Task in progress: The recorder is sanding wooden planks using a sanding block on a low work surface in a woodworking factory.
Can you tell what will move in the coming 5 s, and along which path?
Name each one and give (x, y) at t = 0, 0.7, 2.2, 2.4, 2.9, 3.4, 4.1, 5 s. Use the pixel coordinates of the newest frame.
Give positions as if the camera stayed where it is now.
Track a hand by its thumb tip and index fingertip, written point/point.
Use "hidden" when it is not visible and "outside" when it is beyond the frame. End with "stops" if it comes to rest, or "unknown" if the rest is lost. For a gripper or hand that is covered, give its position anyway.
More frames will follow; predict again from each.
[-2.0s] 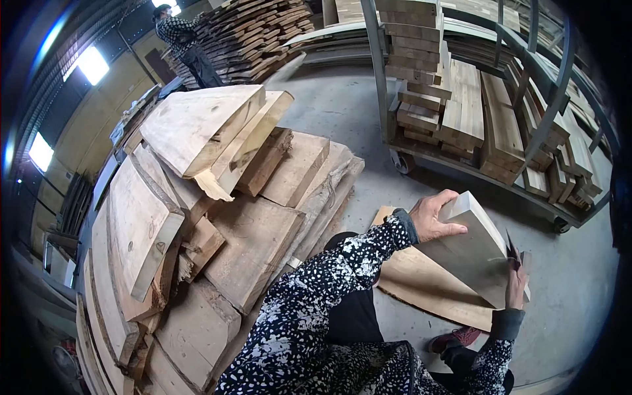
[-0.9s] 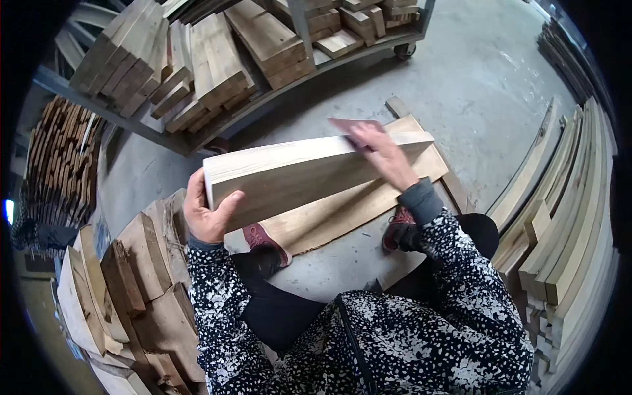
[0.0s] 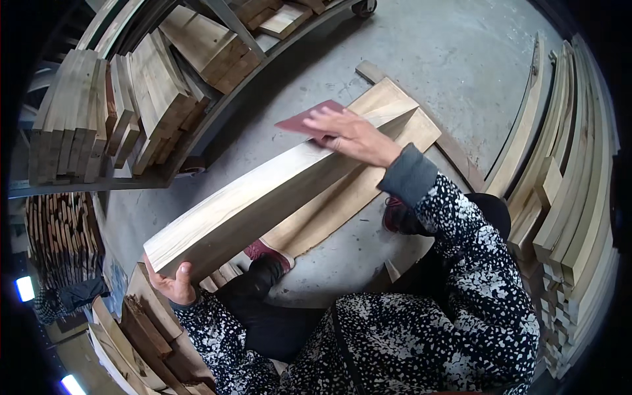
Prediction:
pale laminated wooden plank: (281, 193) (279, 195) (277, 213) (308, 182) (318, 179) (307, 203) (287, 202) (273, 202)
maroon folded sandpaper: (311, 119) (318, 117) (328, 138) (225, 243) (418, 107) (442, 139) (395, 128) (325, 179)
left hand: (185, 262)/(157, 238) (179, 264)/(155, 244) (209, 253)/(177, 232) (202, 262)/(172, 239) (220, 270)/(186, 240) (140, 266)/(139, 224) (178, 245)/(192, 225) (171, 220)/(194, 208)
right hand: (337, 135)/(323, 115) (337, 129)/(330, 114) (350, 160)/(326, 138) (261, 271)/(220, 240) (408, 113)/(410, 103) (432, 142)/(439, 139) (395, 141)/(400, 127) (329, 198)/(321, 176)

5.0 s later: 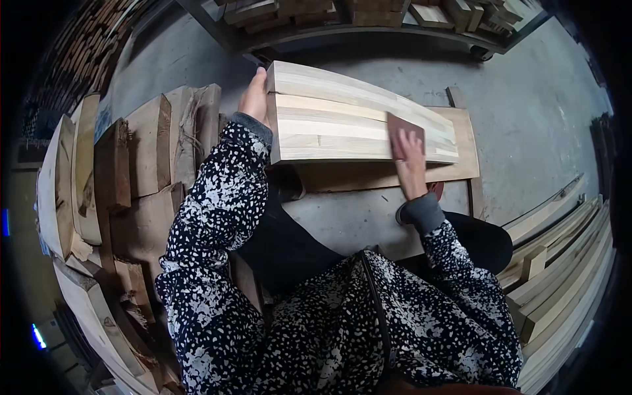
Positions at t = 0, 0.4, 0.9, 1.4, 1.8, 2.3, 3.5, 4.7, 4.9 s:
pale laminated wooden plank: (360, 120) (363, 121) (372, 121) (369, 123) (371, 128) (364, 133) (355, 130) stops
maroon folded sandpaper: (405, 135) (353, 122) (292, 94) (447, 136) (340, 106) (444, 128) (474, 97) (393, 104) (394, 105)
left hand: (255, 68)/(279, 77) (243, 67)/(289, 75) (235, 63)/(288, 69) (267, 57)/(297, 69) (249, 73)/(274, 79) (240, 72)/(262, 76) (236, 62)/(260, 72) (243, 63)/(269, 74) (243, 63)/(268, 75)
right hand: (398, 152)/(402, 132) (360, 154)/(348, 116) (286, 134)/(281, 89) (427, 135)/(434, 121) (334, 140)/(334, 101) (431, 126)/(440, 118) (478, 123)/(471, 105) (381, 127)/(398, 97) (383, 124)/(398, 96)

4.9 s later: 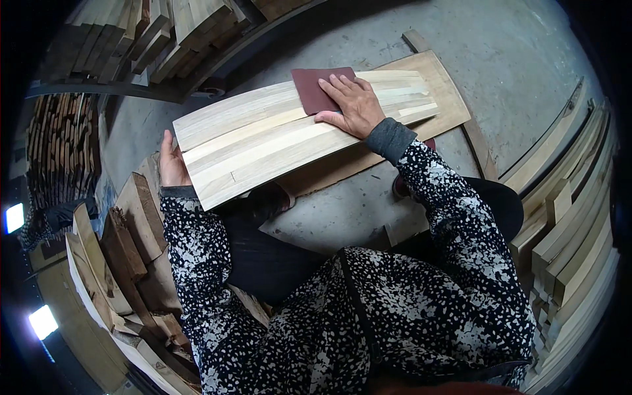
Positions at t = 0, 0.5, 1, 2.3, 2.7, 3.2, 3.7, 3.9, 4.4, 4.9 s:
pale laminated wooden plank: (301, 128) (299, 129) (299, 129) (301, 126) (302, 129) (304, 125) (306, 121) (303, 124) (285, 127) (294, 125)
maroon folded sandpaper: (325, 91) (329, 88) (332, 81) (312, 106) (369, 88) (425, 91) (264, 174) (357, 97) (342, 93) (370, 92)
left hand: (165, 131)/(194, 124) (165, 131)/(195, 125) (165, 130)/(195, 124) (156, 137)/(185, 133) (158, 137)/(180, 132) unknown
right hand: (320, 116)/(327, 78) (320, 116)/(318, 90) (331, 99)/(328, 81) (307, 137)/(294, 105) (360, 102)/(357, 80) (412, 98)/(414, 86) (259, 224)/(237, 182) (344, 117)/(344, 91) (332, 115)/(332, 90) (358, 109)/(362, 87)

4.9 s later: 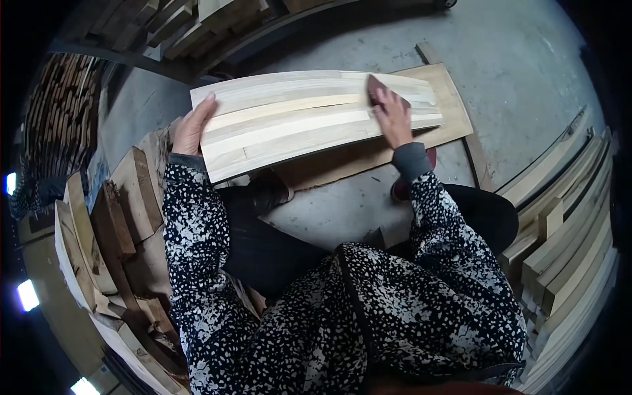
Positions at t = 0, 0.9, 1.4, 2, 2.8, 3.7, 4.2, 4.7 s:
pale laminated wooden plank: (314, 115) (342, 117) (337, 120) (344, 118) (353, 117) (338, 121) (360, 120) (330, 136)
maroon folded sandpaper: (387, 96) (478, 118) (211, 156) (375, 101) (365, 109) (240, 147) (437, 113) (416, 128)
left hand: (212, 95)/(220, 97) (253, 154)/(229, 110) (255, 149)/(227, 111) (222, 145)/(198, 116) (223, 146)/(200, 113) (220, 137)/(224, 107) (289, 155)/(255, 107) (146, 166)/(161, 104)
right hand: (373, 110)/(379, 90) (476, 117)/(478, 120) (255, 175)/(191, 143) (393, 132)/(369, 96) (388, 128)/(371, 98) (286, 166)/(231, 138) (430, 127)/(431, 94) (415, 142)/(423, 123)

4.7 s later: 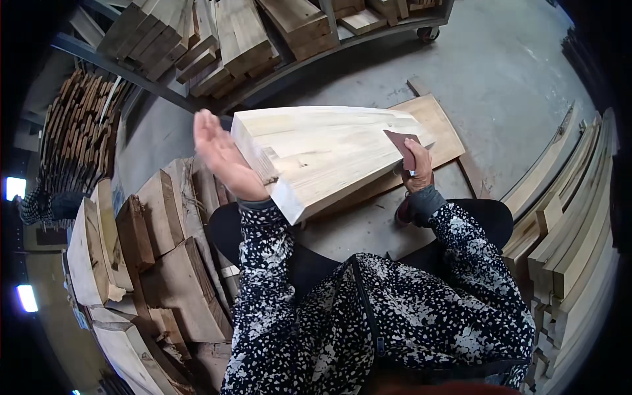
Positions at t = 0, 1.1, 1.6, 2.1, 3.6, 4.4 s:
pale laminated wooden plank: (331, 153) (308, 151) (307, 157) (320, 151) (311, 174) (316, 156)
maroon folded sandpaper: (404, 148) (335, 135) (366, 115) (292, 177) (349, 125) (378, 135)
left hand: (199, 155)/(209, 117) (215, 134)/(235, 129) (210, 143)/(230, 137) (209, 142)/(232, 138) (189, 164)/(198, 156) (202, 146)/(222, 138)
right hand: (405, 161)/(408, 143) (336, 160)/(331, 136) (362, 125)/(361, 114) (306, 205)/(281, 179) (358, 142)/(349, 120) (382, 154)/(376, 133)

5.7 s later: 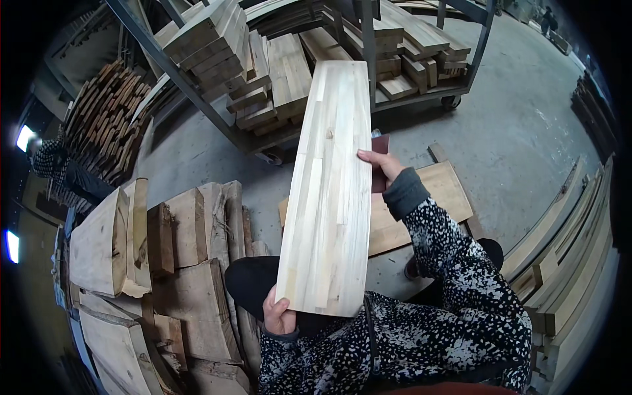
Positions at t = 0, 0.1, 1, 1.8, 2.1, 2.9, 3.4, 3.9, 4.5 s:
pale laminated wooden plank: (331, 183) (336, 166) (366, 96) (343, 68) (349, 66) (340, 58) (339, 59) (337, 54) (337, 54)
maroon folded sandpaper: (379, 161) (379, 141) (446, 178) (433, 170) (432, 168) (427, 167) (426, 167) (429, 165) (433, 163)
striped laminated wooden plank: (289, 71) (289, 71) (289, 71) (289, 71) (289, 71) (289, 71) (289, 71) (289, 71) (304, 84)
left hand: (285, 298)/(286, 275) (296, 277)/(298, 255) (372, 160)/(369, 152) (335, 102)/(337, 102) (354, 108)/(334, 101) (346, 89)/(326, 82) (346, 87)/(322, 81) (301, 99)/(311, 114) (303, 126)/(302, 134)
right hand: (362, 152)/(355, 155) (361, 132)/(356, 140) (459, 164)/(449, 166) (446, 159)/(436, 162) (445, 159)/(436, 163) (439, 158)/(430, 163) (438, 158)/(429, 163) unknown

